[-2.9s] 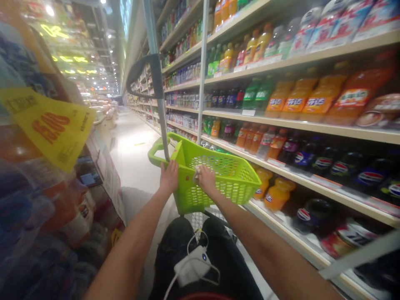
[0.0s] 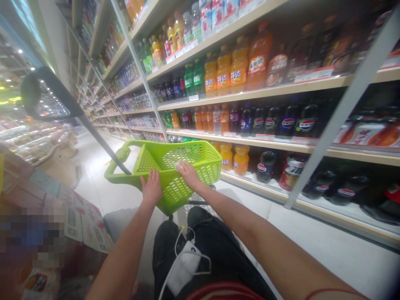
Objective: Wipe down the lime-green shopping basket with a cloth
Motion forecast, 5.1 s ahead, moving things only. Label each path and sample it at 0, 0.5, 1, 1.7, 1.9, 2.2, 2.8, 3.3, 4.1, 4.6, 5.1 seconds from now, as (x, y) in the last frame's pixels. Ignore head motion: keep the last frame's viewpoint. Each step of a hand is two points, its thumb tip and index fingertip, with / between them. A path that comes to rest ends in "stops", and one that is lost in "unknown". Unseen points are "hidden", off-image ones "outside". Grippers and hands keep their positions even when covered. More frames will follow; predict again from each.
lime-green shopping basket cart: (172, 169) (174, 165) (174, 164) (173, 163) (175, 164) (174, 167) (171, 171) (171, 173) (165, 177) (167, 178) (164, 177)
small white cloth: (179, 167) (185, 165) (212, 156) (199, 160) (194, 161) (196, 160) (189, 164) (169, 170) (157, 170) (156, 172) (143, 166)
left hand: (158, 179)/(160, 165) (173, 176)/(175, 163) (175, 175)/(175, 162) (177, 177)/(178, 163) (170, 177)/(170, 163) (167, 179)/(167, 164) (158, 179)/(158, 165) (151, 180)/(149, 166) (139, 187)/(135, 172) (138, 190)/(134, 175) (135, 189)/(129, 173)
right hand: (182, 167)/(176, 161) (186, 164)/(182, 158) (214, 157)/(209, 150) (202, 161)/(196, 154) (198, 163)/(192, 155) (197, 162)/(193, 154) (190, 165)/(186, 156) (171, 171)/(165, 163) (157, 170)/(152, 163) (157, 173)/(150, 167) (145, 162)/(138, 156)

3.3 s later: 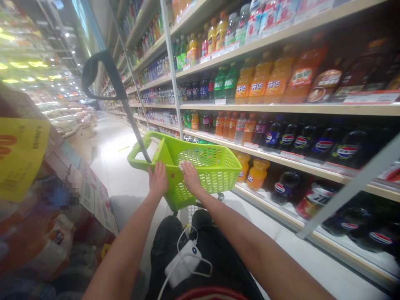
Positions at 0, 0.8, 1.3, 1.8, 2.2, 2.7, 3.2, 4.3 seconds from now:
small white cloth: (183, 166) (172, 164) (171, 166) (161, 156) (136, 131) (141, 137) (143, 149) (159, 179)
left hand: (165, 171)/(165, 158) (153, 175)/(152, 161) (151, 178)/(150, 163) (149, 176)/(145, 161) (150, 169)/(146, 153) (149, 172)/(147, 156) (148, 172)/(148, 156) (165, 190)/(163, 185)
right hand: (185, 167)/(180, 158) (172, 164)/(168, 156) (172, 166)/(165, 159) (164, 153)/(158, 146) (143, 131)/(131, 127) (147, 136)/(136, 132) (148, 146)/(137, 144) (162, 177)/(157, 170)

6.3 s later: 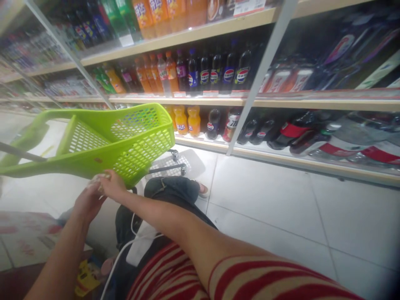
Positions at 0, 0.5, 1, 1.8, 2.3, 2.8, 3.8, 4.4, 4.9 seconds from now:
small white cloth: (97, 182) (84, 201) (72, 200) (26, 172) (93, 186) (79, 180) (100, 182) (111, 173) (112, 156)
left hand: (105, 178)/(104, 173) (81, 188)/(81, 189) unknown
right hand: (104, 173)/(105, 167) (96, 196)/(82, 185) (82, 203)/(64, 191) (37, 173)/(17, 176) (96, 185)/(88, 188) (84, 174)/(69, 166) (103, 180)/(95, 182) (113, 174)/(106, 174) (118, 157)/(108, 157)

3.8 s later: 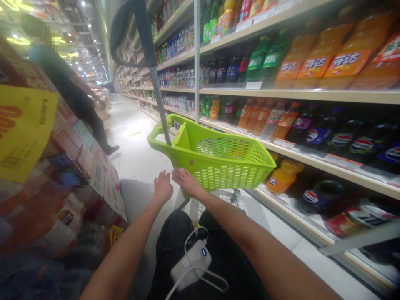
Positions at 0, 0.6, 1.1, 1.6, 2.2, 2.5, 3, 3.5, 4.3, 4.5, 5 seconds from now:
lime-green shopping basket cart: (212, 158) (212, 158) (220, 152) (222, 149) (220, 149) (219, 149) (221, 148) (222, 148) (218, 147) stops
small white cloth: (176, 173) (186, 172) (195, 160) (210, 154) (220, 156) (225, 167) (232, 162) (247, 164) (260, 171) (258, 154) (249, 164)
left hand: (169, 178)/(169, 167) (175, 177)/(177, 164) (185, 171)/(188, 159) (200, 168)/(203, 157) (209, 167)/(213, 155) (214, 170)/(219, 158) (227, 168)/(232, 156) (241, 166)/(247, 155) (245, 170)/(252, 159) (240, 166)/(246, 155) (231, 168)/(237, 157)
right hand: (178, 173)/(172, 171) (187, 174)/(181, 170) (199, 163)/(191, 158) (211, 158)/(204, 152) (220, 161)/(214, 154) (227, 169)/(220, 163) (233, 167)/(228, 161) (248, 164)/(241, 158) (261, 172)/(254, 163) (260, 160)/(254, 150) (250, 169)/(243, 160)

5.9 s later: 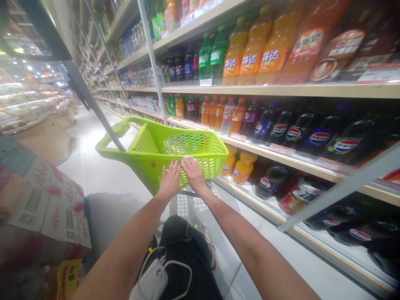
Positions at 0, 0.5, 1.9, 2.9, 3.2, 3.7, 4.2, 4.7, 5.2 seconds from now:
lime-green shopping basket cart: (170, 154) (169, 154) (169, 159) (170, 160) (170, 160) (170, 160) (169, 161) (169, 165) (167, 174)
small white cloth: (186, 160) (178, 160) (159, 164) (142, 168) (137, 172) (132, 160) (136, 152) (152, 156) (142, 167)
left hand: (176, 172)/(180, 159) (165, 175)/(170, 161) (143, 178)/(146, 164) (128, 184)/(131, 168) (124, 186)/(127, 170) unknown
right hand: (186, 165)/(180, 157) (181, 167)/(174, 160) (162, 167)/(154, 162) (147, 172)/(137, 169) (140, 175)/(132, 173) (137, 166)/(127, 163) (138, 154)/(130, 147) (155, 156)/(148, 147) (148, 167)/(136, 157)

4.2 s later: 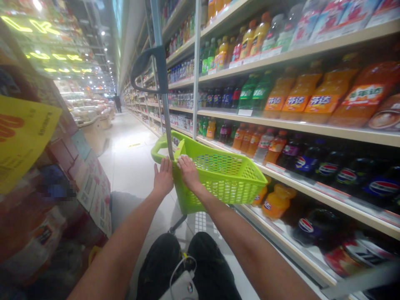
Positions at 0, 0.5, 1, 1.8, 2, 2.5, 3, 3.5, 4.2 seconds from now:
lime-green shopping basket cart: (209, 173) (208, 177) (208, 185) (208, 192) (210, 195) (211, 197) (212, 193) (205, 189) (194, 188)
small white cloth: (181, 159) (193, 165) (186, 173) (196, 181) (171, 149) (167, 175) (190, 183) (194, 178) (172, 180)
left hand: (169, 170)/(170, 155) (165, 169)/(168, 153) (160, 177)/(164, 161) (153, 183)/(157, 163) (153, 184)/(156, 163) (152, 186)/(156, 165) (156, 194)/(156, 171) (167, 194)/(164, 171) (165, 194)/(160, 169)
right hand: (183, 161)/(177, 154) (196, 166)/(191, 157) (190, 174)/(183, 163) (196, 178)/(191, 167) (176, 154)/(166, 143) (171, 178)/(162, 175) (189, 185)/(185, 172) (193, 178)/(189, 168) (174, 181)/(165, 169)

